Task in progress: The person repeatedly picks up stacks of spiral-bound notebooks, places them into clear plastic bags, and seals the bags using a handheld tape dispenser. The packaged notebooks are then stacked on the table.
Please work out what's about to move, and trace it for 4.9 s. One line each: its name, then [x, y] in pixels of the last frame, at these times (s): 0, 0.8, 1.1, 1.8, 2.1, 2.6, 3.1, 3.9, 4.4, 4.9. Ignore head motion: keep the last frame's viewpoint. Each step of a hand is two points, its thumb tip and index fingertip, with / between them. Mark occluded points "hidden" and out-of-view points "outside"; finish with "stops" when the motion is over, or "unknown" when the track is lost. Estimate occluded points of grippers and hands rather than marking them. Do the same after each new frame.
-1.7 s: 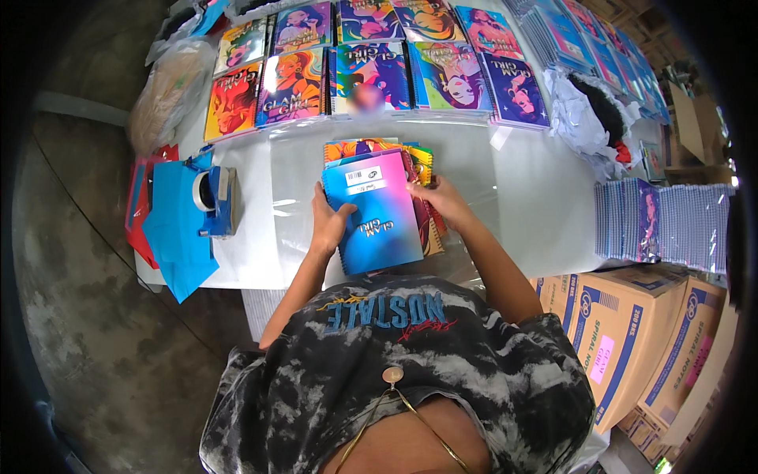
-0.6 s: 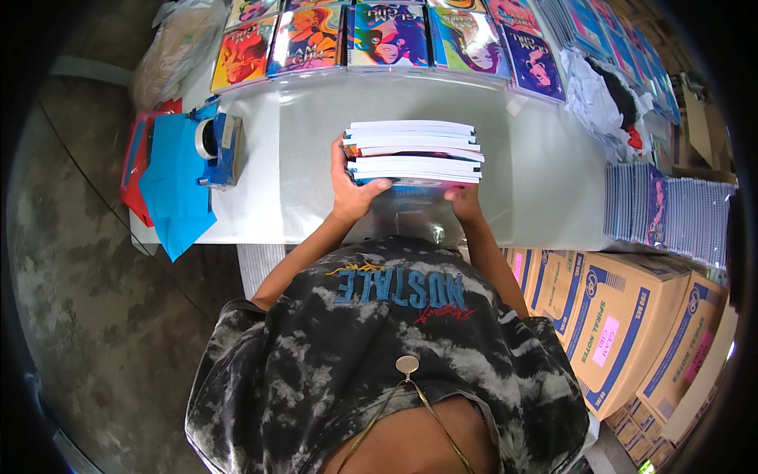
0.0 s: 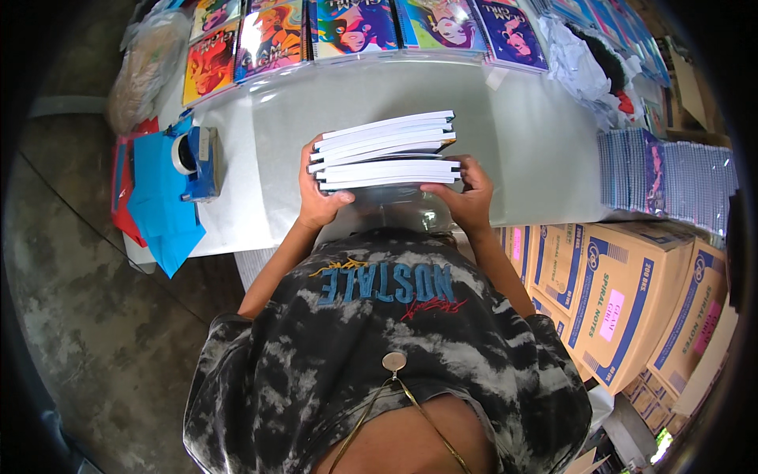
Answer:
stack of spiral notebooks: [385, 154] [395, 154] [369, 119] [367, 133] [367, 133] [367, 133] [372, 130] [372, 140] [372, 137] [379, 136]
clear plastic wrapping sheet: [373, 154] [373, 154] [373, 154] [376, 147] [375, 145] [377, 145] [379, 133] [376, 138] [379, 137] [377, 143]
left hand: [356, 198]/[327, 137] [375, 195]/[357, 162] [360, 151]/[345, 156] [290, 147]/[264, 143] [294, 141]/[273, 133] [276, 146]/[278, 146] [340, 139]/[332, 150] [354, 10]/[343, 11] [332, 83]/[320, 63] [367, 127]/[348, 100]
right hand: [421, 193]/[445, 155] [401, 189]/[410, 154] [389, 139]/[406, 141] [473, 144]/[484, 136] [462, 141]/[475, 129] [479, 134]/[478, 136] [415, 129]/[419, 133] [364, 146]/[377, 146] [367, 140]/[376, 143] [370, 140]/[376, 142]

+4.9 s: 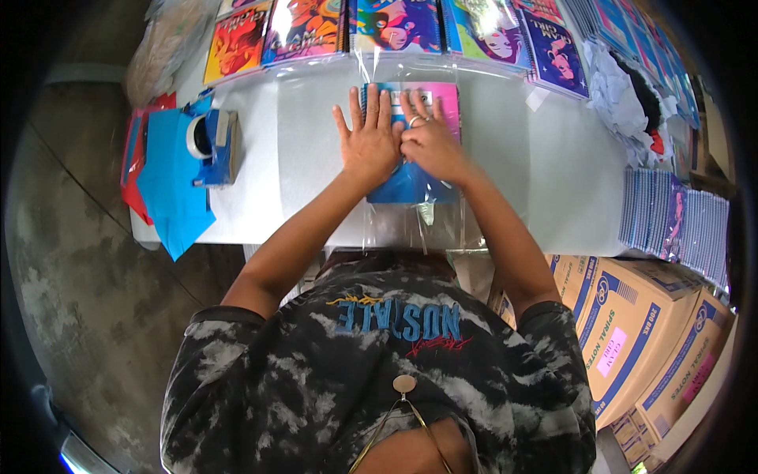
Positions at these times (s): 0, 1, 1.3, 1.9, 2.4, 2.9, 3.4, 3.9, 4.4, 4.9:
stack of spiral notebooks: [411, 142] [414, 141] [418, 143] [408, 141] [406, 120] [410, 117] [406, 118] [397, 119] [403, 116] [391, 124]
clear plastic wrapping sheet: [411, 154] [413, 150] [418, 152] [408, 148] [406, 120] [410, 117] [406, 118] [396, 123] [402, 121] [391, 119]
left hand: [399, 132]/[383, 100] [206, 177]/[219, 171] [211, 143]/[220, 146] [374, 123]/[351, 104] [365, 124]/[351, 97] [378, 59]/[376, 24] [396, 139]/[420, 127] [216, 162]/[226, 167] [257, 143]/[280, 149] [440, 164]/[434, 186]
right hand: [401, 146]/[406, 148] [417, 154]/[413, 75] [417, 157]/[418, 71] [436, 113]/[458, 88] [459, 97]/[479, 69] [413, 137]/[398, 107] [433, 123]/[435, 107] [430, 124]/[430, 131] [428, 124]/[429, 132] [389, 114]/[380, 39]

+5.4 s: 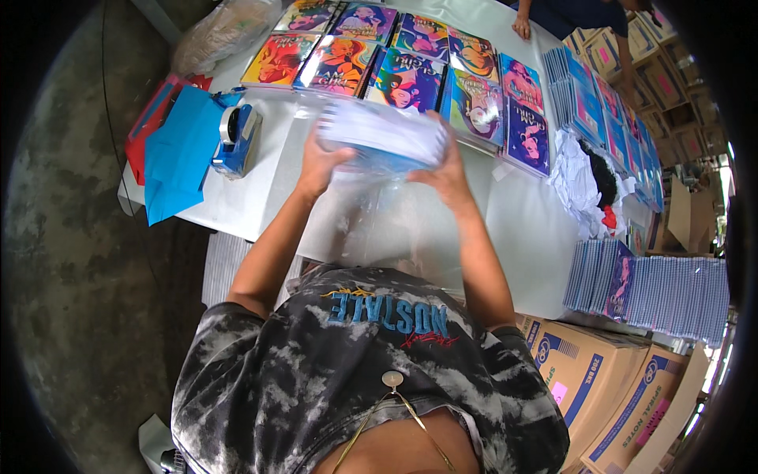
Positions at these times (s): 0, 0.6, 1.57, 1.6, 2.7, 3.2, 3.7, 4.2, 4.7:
stack of spiral notebooks: [381, 140] [375, 140] [373, 134] [375, 134] [368, 142] [370, 138] [426, 177] [636, 286] [629, 283]
clear plastic wrapping sheet: [381, 140] [375, 132] [372, 134] [375, 134] [367, 142] [370, 138] [429, 178] [639, 287] [633, 286]
left hand: [345, 152]/[334, 121] [257, 84]/[266, 55] [388, 102]/[381, 83] [388, 104]/[385, 90] [200, 164]/[201, 172] [367, 159]/[357, 182] [367, 183]/[384, 143] [619, 252]/[638, 261] [513, 177]/[523, 167]
right hand: [406, 164]/[432, 118] [464, 124]/[482, 99] [384, 152]/[374, 128] [387, 150]/[378, 126] [390, 146]/[389, 153] [381, 157]/[371, 132] [455, 197]/[486, 148] [616, 321]/[629, 312] [553, 253]/[566, 242]

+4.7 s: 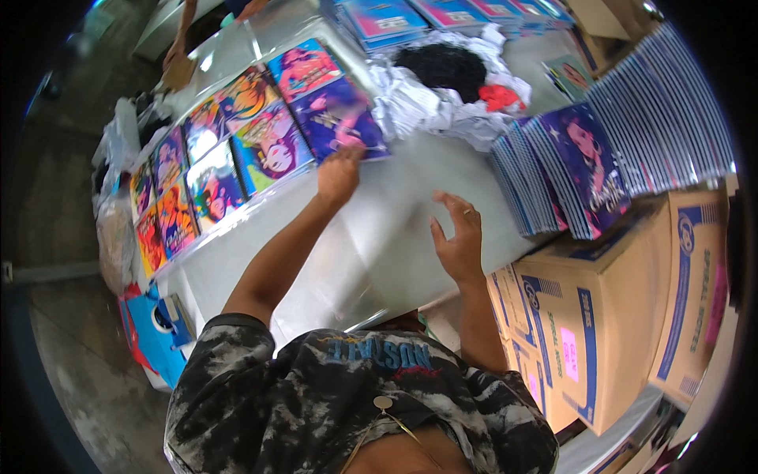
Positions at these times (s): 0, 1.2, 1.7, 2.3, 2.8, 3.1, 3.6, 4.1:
dark purple spiral notebook: [340, 121] [188, 274] stops
green notebook with purple-haired girl: [271, 147] [220, 309] [179, 320] [179, 320] [179, 320] [179, 320] [179, 320] hidden
blue multicolored Glam Girl notebook: [216, 187] [216, 187] [210, 190] [263, 282] [271, 276] [273, 272] [272, 272] [237, 311]
orange notebook with blonde girl: [176, 218] [176, 218] [185, 213] [188, 211] [138, 240] [260, 275] [256, 253] [256, 253]
red and yellow spiral notebook: [149, 243] [149, 243] [149, 243] [149, 243] [149, 243] [149, 243] [147, 249] [261, 294]
left hand: [358, 166]/[360, 146] [233, 283]/[238, 266] [189, 217]/[163, 228] [202, 216]/[168, 220] [126, 235]/[126, 233] [226, 280]/[210, 280] [154, 239]/[151, 237] [233, 267]/[220, 242]
right hand: [435, 220]/[440, 196] [290, 233]/[294, 220] [225, 187]/[235, 152] [291, 264]/[299, 253] [301, 267]/[312, 257] [290, 267]/[303, 250] [294, 268]/[306, 239] [271, 243]/[274, 210]

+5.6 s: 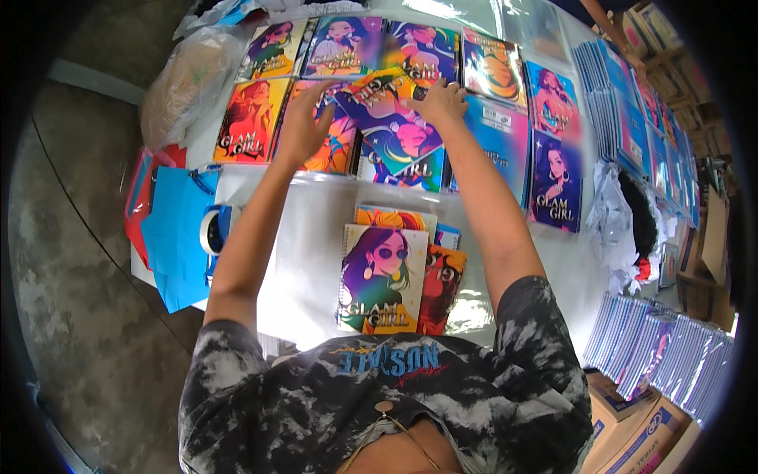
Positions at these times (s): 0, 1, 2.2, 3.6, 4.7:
purple and yellow spiral notebook: [391, 118] [447, 290] [438, 253] hidden hidden
violet notebook with blue-haired girl: [343, 46] [391, 281] [363, 238] hidden hidden
orange and maroon spiral notebook: [493, 69] [493, 69] [396, 281] hidden hidden
left hand: [332, 108]/[331, 82] [357, 294]/[330, 264] [379, 292]/[337, 251] [363, 326]/[334, 264] [381, 319]/[371, 273]
right hand: [409, 102]/[445, 84] [447, 270]/[471, 256] [453, 276]/[468, 268] [408, 344]/[445, 301] [405, 334]/[448, 290]

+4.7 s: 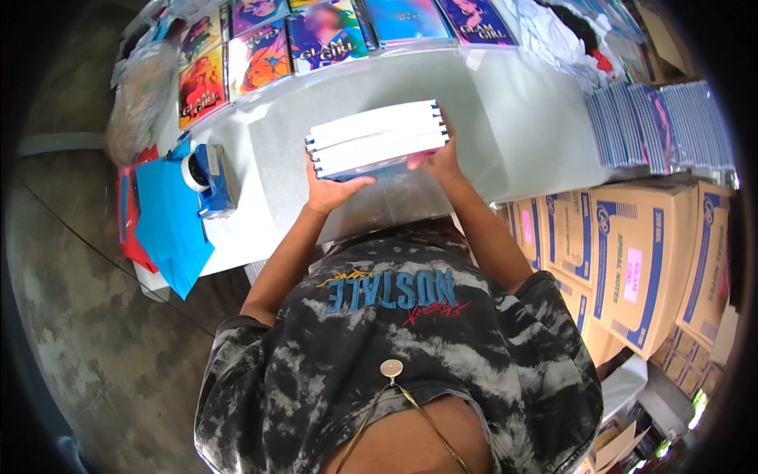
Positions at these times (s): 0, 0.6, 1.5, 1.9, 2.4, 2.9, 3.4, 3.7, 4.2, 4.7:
stack of spiral notebooks: [377, 142] [364, 130] [364, 133] [364, 133] [364, 133] [364, 133] [364, 133] [367, 131] [360, 138] [361, 139]
clear plastic wrapping sheet: [373, 154] [373, 154] [370, 146] [369, 147] [372, 144] [375, 145] [380, 142] [371, 142] [363, 146] [364, 141]
left hand: [375, 178]/[345, 141] [350, 148]/[339, 166] [266, 144]/[267, 149] [264, 158]/[263, 170] [269, 141]/[273, 152] [294, 168]/[299, 168] [312, 153]/[309, 163] [346, 137]/[344, 141] [322, 93]/[308, 68] [346, 41]/[348, 42]
right hand: [398, 164]/[417, 113] [383, 131]/[413, 157] [460, 114]/[465, 104] [464, 113]/[465, 105] [455, 102]/[452, 100] [447, 101]/[445, 95] [455, 118]/[459, 102] [392, 121]/[394, 121] [353, 147]/[362, 145] [355, 145]/[365, 144]

